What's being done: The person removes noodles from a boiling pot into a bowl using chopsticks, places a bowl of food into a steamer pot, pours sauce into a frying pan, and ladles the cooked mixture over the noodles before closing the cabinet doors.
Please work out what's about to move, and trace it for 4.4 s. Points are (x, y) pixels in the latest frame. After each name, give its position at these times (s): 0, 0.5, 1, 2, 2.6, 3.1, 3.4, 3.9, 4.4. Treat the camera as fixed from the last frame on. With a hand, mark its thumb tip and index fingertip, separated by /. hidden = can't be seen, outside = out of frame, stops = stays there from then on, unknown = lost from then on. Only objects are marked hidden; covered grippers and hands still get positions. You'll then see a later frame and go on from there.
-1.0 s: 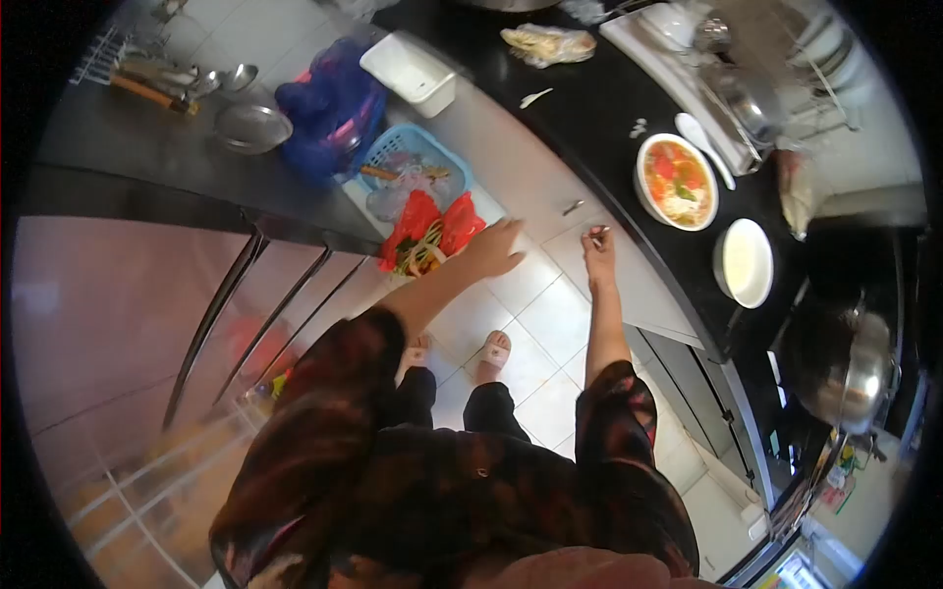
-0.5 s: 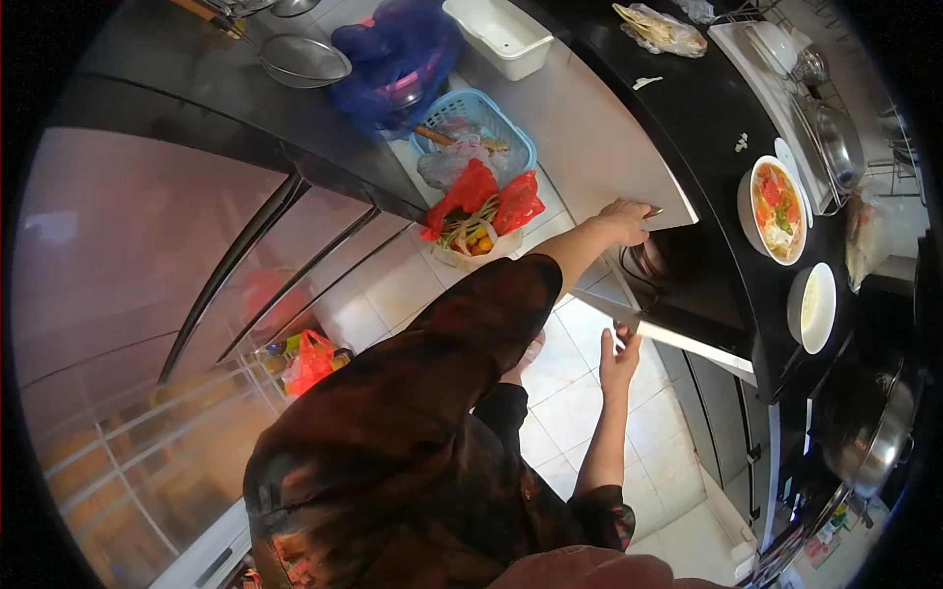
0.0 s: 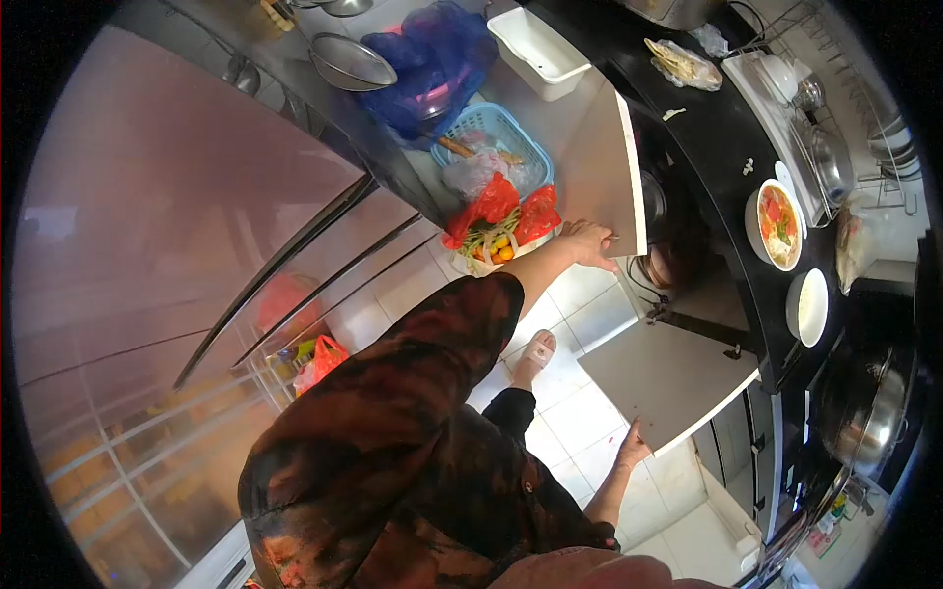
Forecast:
white cabinet door: (597, 169) (590, 168) (585, 180) (565, 199) (595, 180) (622, 192) (626, 182) (626, 182) hidden
white cabinet door: (666, 378) (672, 385) (670, 384) (673, 395) (680, 395) (675, 385) (676, 370) (702, 318) hidden
left hand: (613, 271)/(602, 246) (576, 261)/(563, 234) (573, 256)/(562, 227) (572, 249)/(561, 223) (611, 262)/(596, 241) (635, 273)/(640, 238) (594, 310)/(601, 268) (536, 322)/(539, 272) (440, 478)/(417, 457)
right hand: (638, 415)/(643, 416) (644, 428)/(651, 428) (644, 427)/(654, 429) (645, 428)/(650, 429) (646, 430)/(652, 430) (639, 413)/(643, 416) (628, 383)/(630, 387) (639, 294)/(664, 283) (497, 396)/(496, 382)

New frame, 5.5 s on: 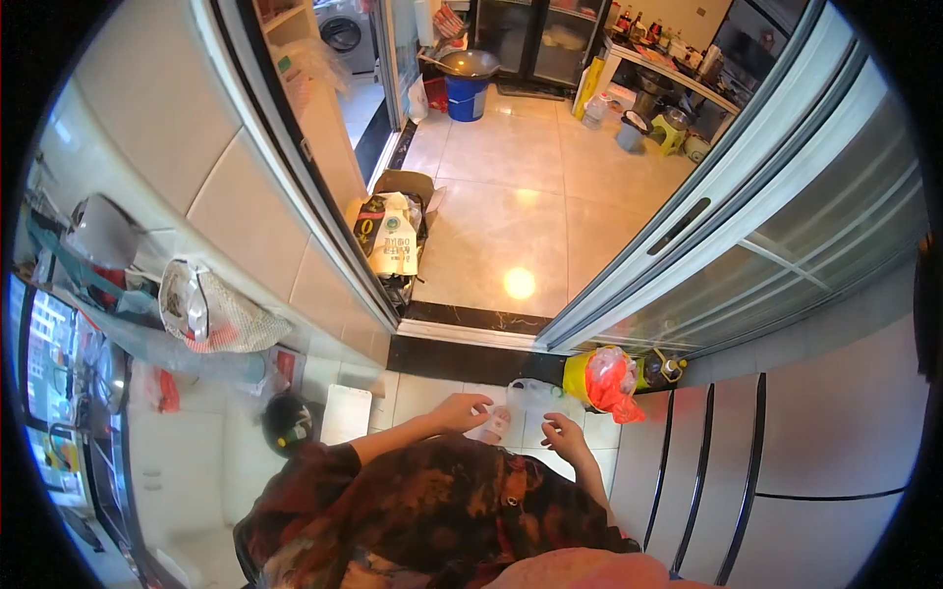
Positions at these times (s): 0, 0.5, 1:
left hand: (487, 416)/(489, 403) (542, 340)/(541, 331) (514, 208)/(512, 207)
right hand: (544, 427)/(545, 418) (555, 353)/(553, 345) (524, 222)/(524, 223)

